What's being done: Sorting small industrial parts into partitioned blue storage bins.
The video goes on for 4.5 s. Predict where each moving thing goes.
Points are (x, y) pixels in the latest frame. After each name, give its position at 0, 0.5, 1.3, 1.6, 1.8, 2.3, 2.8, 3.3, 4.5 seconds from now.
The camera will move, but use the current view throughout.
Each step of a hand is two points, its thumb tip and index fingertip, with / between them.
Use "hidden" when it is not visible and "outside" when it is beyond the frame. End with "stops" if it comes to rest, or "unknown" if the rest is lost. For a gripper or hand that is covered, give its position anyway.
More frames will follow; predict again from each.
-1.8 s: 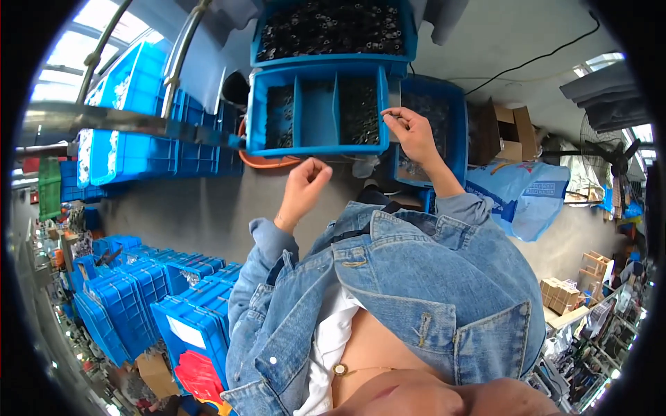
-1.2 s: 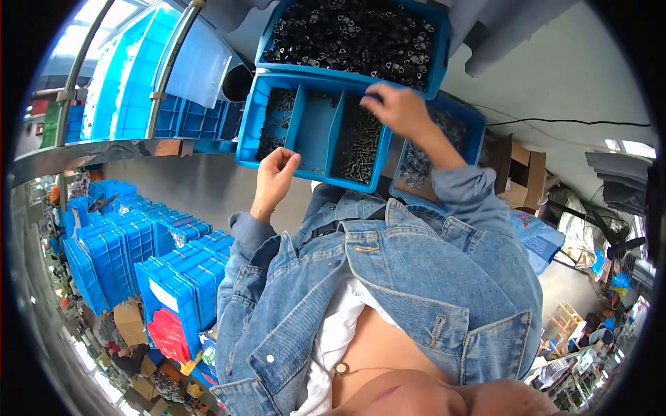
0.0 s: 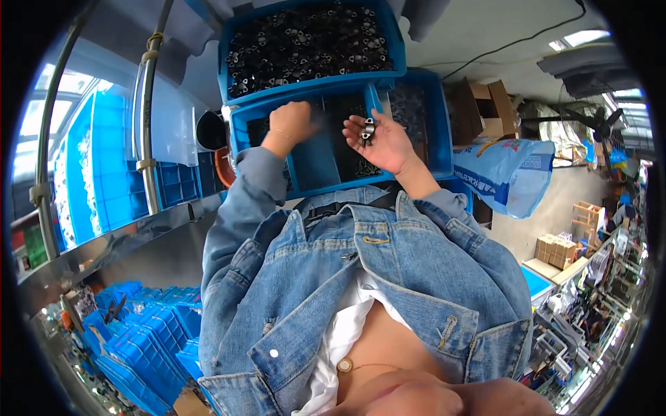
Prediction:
handful of small black metal parts and screws: (367, 130) (358, 149) hidden hidden hidden hidden hidden hidden hidden
left hand: (307, 121)/(302, 119) (346, 154)/(352, 146) (250, 211)/(243, 187) (250, 211)/(239, 194) (268, 185)/(266, 171) (276, 169)/(278, 164) (265, 167)/(267, 164) (321, 155)/(318, 147) (307, 155)/(312, 154)
right hand: (371, 116)/(354, 118) (365, 131)/(350, 136) (191, 96)/(190, 102) (320, 91)/(316, 82) (360, 138)/(350, 123) (352, 148)/(347, 145) (352, 141)/(349, 139) (342, 155)/(342, 155) (351, 69)/(350, 78)

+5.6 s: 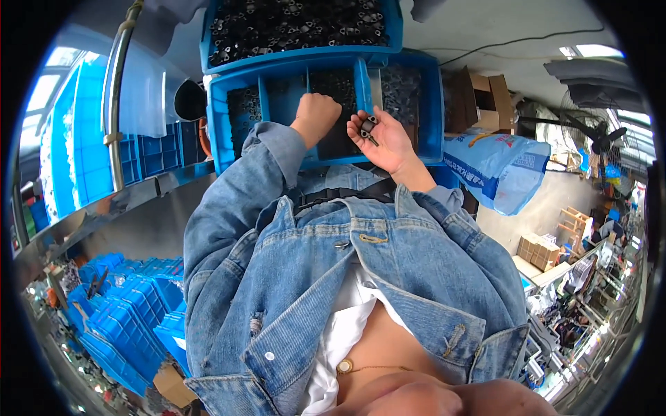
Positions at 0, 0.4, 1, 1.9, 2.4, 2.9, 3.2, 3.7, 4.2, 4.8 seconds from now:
handful of small black metal parts and screws: (367, 129) (369, 131) (338, 117) hidden hidden hidden hidden hidden hidden hidden
left hand: (327, 115)/(326, 116) (323, 106)/(320, 106) (320, 85)/(345, 93) (218, 189)/(214, 178) (228, 185)/(220, 163) (260, 132)/(262, 119) (258, 139)/(259, 134) (250, 135)/(249, 129) (261, 142)/(260, 140) (254, 142)/(253, 140)
right hand: (375, 108)/(361, 113) (380, 110)/(365, 115) (347, 99)/(336, 98) (187, 75)/(187, 83) (329, 71)/(326, 55) (340, 133)/(332, 122) (341, 134)/(332, 128) (341, 124)/(334, 121) (335, 74)/(339, 78) (336, 27)/(340, 24)

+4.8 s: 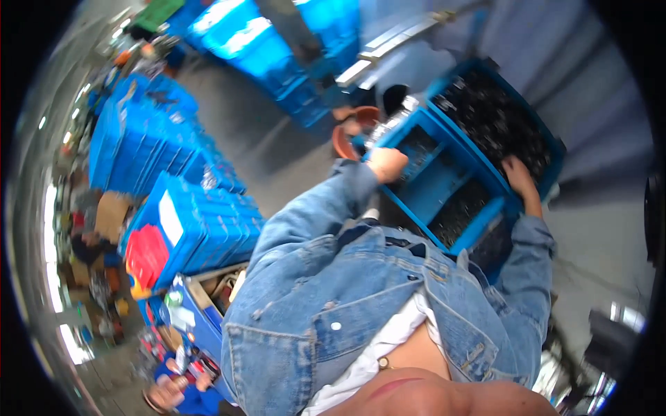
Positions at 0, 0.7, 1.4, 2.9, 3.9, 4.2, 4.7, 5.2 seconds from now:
left hand: (392, 170)/(392, 169) (436, 148)/(433, 155) (435, 167)/(434, 164) (346, 176)/(364, 154) (388, 167)/(390, 164) (397, 160)/(399, 160) (392, 143)/(400, 154) (438, 154)/(436, 153)
right hand: (503, 161)/(506, 161) (515, 201)/(504, 197) (509, 160)/(508, 159) (426, 115)/(428, 106) (443, 223)/(443, 215) (458, 222)/(454, 218) (501, 151)/(502, 155) (514, 169)/(508, 174)

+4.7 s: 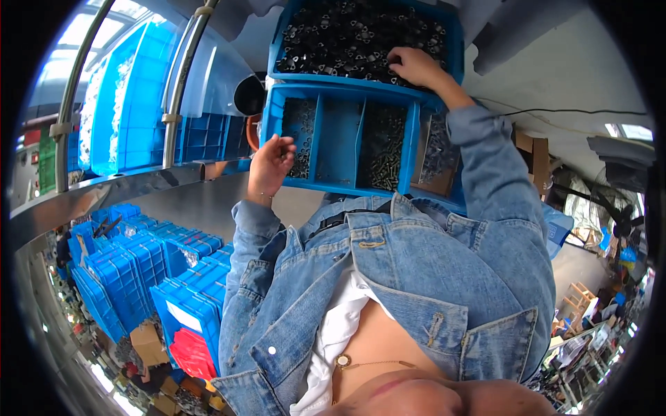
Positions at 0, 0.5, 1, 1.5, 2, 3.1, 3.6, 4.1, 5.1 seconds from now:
handful of small black metal parts and screws: hidden (413, 78) (393, 146) (371, 146) (350, 146) hidden hidden hidden hidden
left hand: (275, 134)/(290, 137) (328, 107)/(326, 106) (351, 127)/(351, 125) (364, 163)/(366, 156) (317, 197)/(315, 192) (268, 181)/(268, 155) (131, 101)/(120, 82) (144, 44)/(139, 51) (301, 163)/(299, 157)
right hand: (389, 57)/(395, 59) (412, 68)/(407, 77) (400, 130)/(387, 133) (375, 138)/(359, 141) (346, 131)/(337, 136) (333, 102)/(333, 92) (377, 177)/(377, 157) (380, 162)/(380, 161) (403, 76)/(408, 97)

